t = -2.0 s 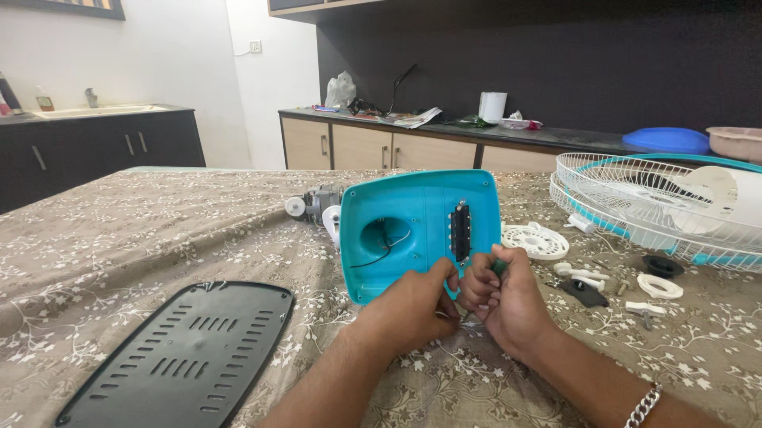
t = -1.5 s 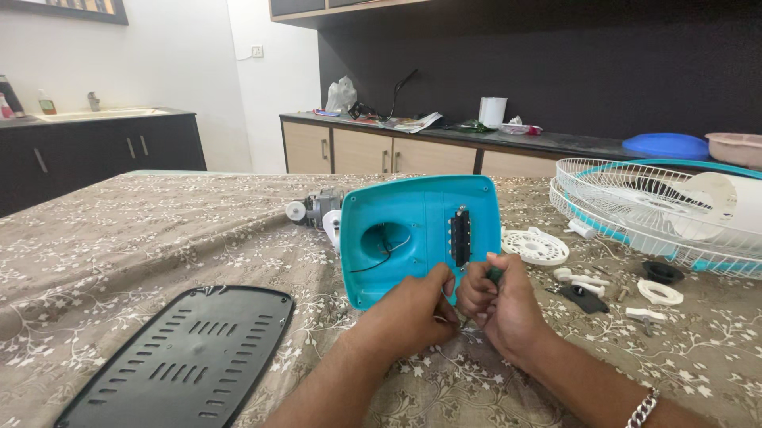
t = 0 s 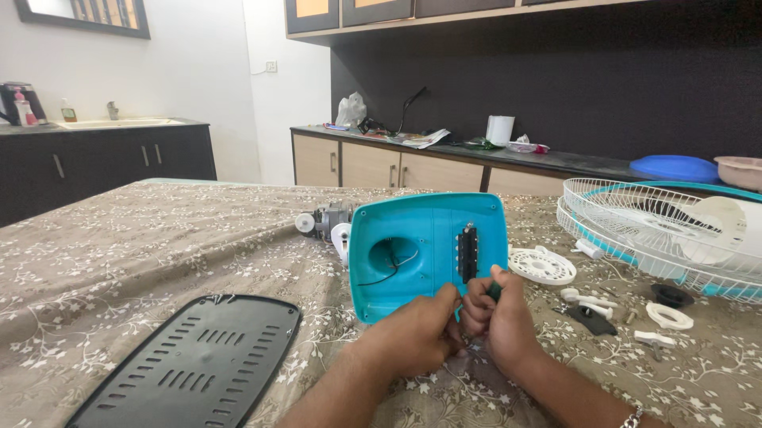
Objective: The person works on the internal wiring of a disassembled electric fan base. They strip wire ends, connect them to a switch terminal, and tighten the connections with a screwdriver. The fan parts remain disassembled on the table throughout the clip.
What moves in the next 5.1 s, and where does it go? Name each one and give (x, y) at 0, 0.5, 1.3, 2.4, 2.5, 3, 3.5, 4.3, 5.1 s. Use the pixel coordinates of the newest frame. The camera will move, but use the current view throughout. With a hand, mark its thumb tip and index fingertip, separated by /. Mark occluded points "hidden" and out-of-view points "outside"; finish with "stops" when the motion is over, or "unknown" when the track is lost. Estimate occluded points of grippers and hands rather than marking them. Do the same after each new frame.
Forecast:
green-handled screwdriver: (493, 292) (486, 308) (493, 284) (472, 303) (473, 298) (479, 290) (469, 307) (471, 291) (492, 300)
white power cord with wire ends: (460, 342) (458, 345) (452, 314) (441, 304) (445, 302) (446, 287) (439, 288) (442, 282) (456, 301)
left hand: (452, 345)/(448, 316) (456, 355)/(446, 312) (448, 318)/(438, 291) (440, 302)/(433, 275) (444, 301)/(432, 277) (444, 293)/(431, 266) (437, 284)/(416, 266) (439, 284)/(419, 260) (453, 309)/(452, 300)
right hand: (497, 267)/(495, 305) (488, 281)/(489, 320) (478, 273)/(474, 289) (454, 316)/(455, 299) (457, 312)/(460, 297) (458, 296)/(464, 290) (444, 301)/(438, 278) (454, 291)/(449, 280) (466, 304)/(465, 294)

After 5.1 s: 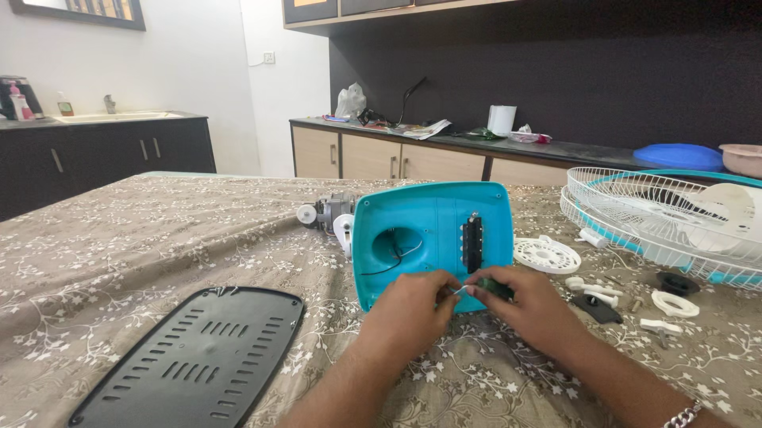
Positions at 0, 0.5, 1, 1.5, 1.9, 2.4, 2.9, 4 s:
green-handled screwdriver: (495, 289) (505, 283) (501, 308) (532, 263) (522, 277) (510, 282) (498, 274) (507, 279)
left hand: (457, 298)/(455, 288) (451, 278)/(448, 276) (437, 317)/(458, 313) (456, 330)/(460, 329) (452, 330)/(461, 330) (447, 331)/(457, 333) (459, 334)/(460, 331) (462, 332)/(456, 328)
right hand: (470, 293)/(469, 283) (478, 287)/(474, 273) (486, 324)/(474, 312) (535, 242)/(532, 280) (522, 249)/(524, 292) (509, 257)/(514, 297) (495, 252)/(501, 289) (510, 252)/(508, 292)

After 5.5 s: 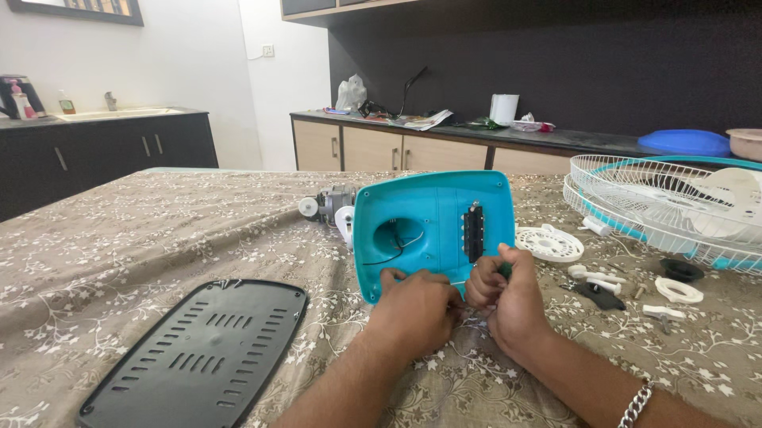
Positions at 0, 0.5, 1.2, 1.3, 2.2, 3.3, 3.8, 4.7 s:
green-handled screwdriver: (505, 271) (502, 273) (502, 277) (501, 278) (501, 275) (500, 277) (486, 275) (505, 274)
white power cord with wire ends: (457, 284) (458, 286) (456, 289) (456, 290) (456, 290) (455, 307) (453, 312) (450, 312)
right hand: (506, 245)/(505, 286) (503, 247)/(503, 287) (504, 253)/(504, 292) (502, 254)/(503, 293) (503, 251)/(503, 290) (502, 252)/(503, 291) (483, 252)/(489, 288) (506, 249)/(505, 287)

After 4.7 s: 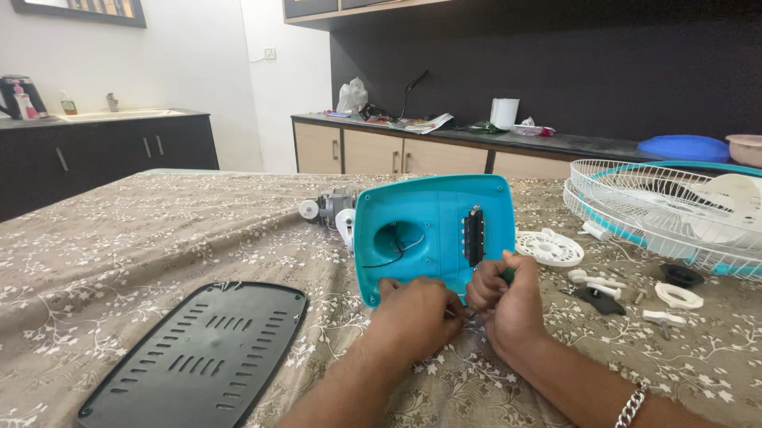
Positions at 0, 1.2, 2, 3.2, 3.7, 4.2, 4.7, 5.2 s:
green-handled screwdriver: (507, 276) (503, 278) (490, 279) (515, 280) (511, 280) stops
right hand: (509, 251)/(507, 289) (505, 256)/(504, 292) (489, 256)/(492, 293) (518, 257)/(513, 294) (514, 258)/(511, 294) stops

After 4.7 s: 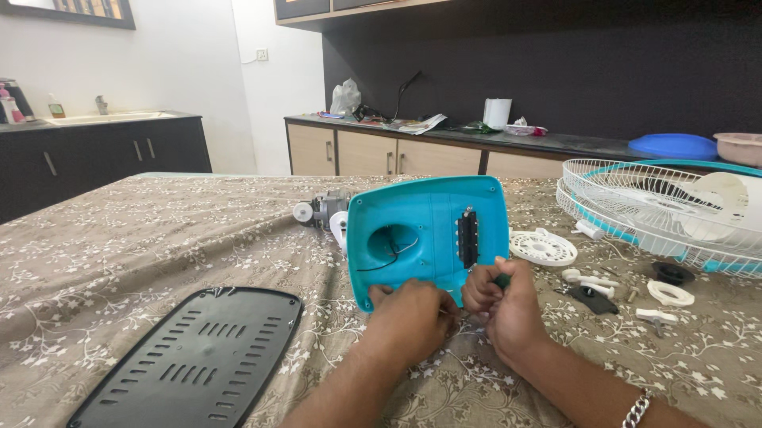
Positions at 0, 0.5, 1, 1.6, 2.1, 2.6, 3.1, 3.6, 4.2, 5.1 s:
green-handled screwdriver: (501, 282) (502, 279) (500, 281) (491, 283) (475, 290) (492, 283) (488, 281) (491, 282) (516, 273) (498, 287)
white power cord with wire ends: (451, 308) (451, 306) (447, 313) (444, 313) hidden hidden hidden hidden (451, 308) (453, 272)
left hand: (447, 325)/(450, 323) (448, 325)/(452, 322) (453, 328)/(452, 322) (451, 326)/(449, 321) (443, 324)/(435, 324) (449, 346)/(438, 307) (446, 330)/(449, 326) (443, 336)/(449, 331) (459, 321)/(448, 318) (440, 278)/(441, 279)
right hand: (500, 259)/(500, 295) (503, 259)/(501, 293) (498, 258)/(500, 294) (490, 259)/(493, 295) (471, 266)/(477, 301) (492, 259)/(492, 295) (491, 259)/(490, 295) (495, 257)/(491, 293) (524, 247)/(510, 282) (467, 287)/(462, 278)

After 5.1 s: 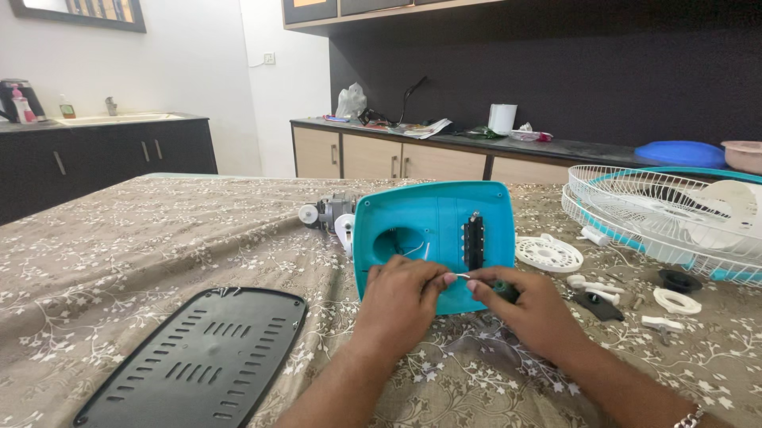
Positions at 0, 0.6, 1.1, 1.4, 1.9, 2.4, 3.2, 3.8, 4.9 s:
green-handled screwdriver: (505, 291) (502, 290) (496, 279) (510, 275) (508, 276) (507, 275) (498, 280) (500, 282) (485, 288)
left hand: (447, 281)/(448, 282) (466, 289)/(459, 287) (463, 290)/(460, 286) (458, 281)/(458, 270) (461, 281)/(467, 269) (454, 276)/(458, 267) (454, 273)/(453, 262) (455, 279)/(458, 268) (450, 275)/(457, 271)
right hand: (473, 291)/(468, 281) (476, 288)/(476, 279) (477, 277)/(472, 275) (477, 274)/(476, 276) (477, 268)/(472, 270) (473, 269)/(468, 269) (469, 267)/(460, 270) (469, 272)/(459, 279) (479, 289)/(474, 271)

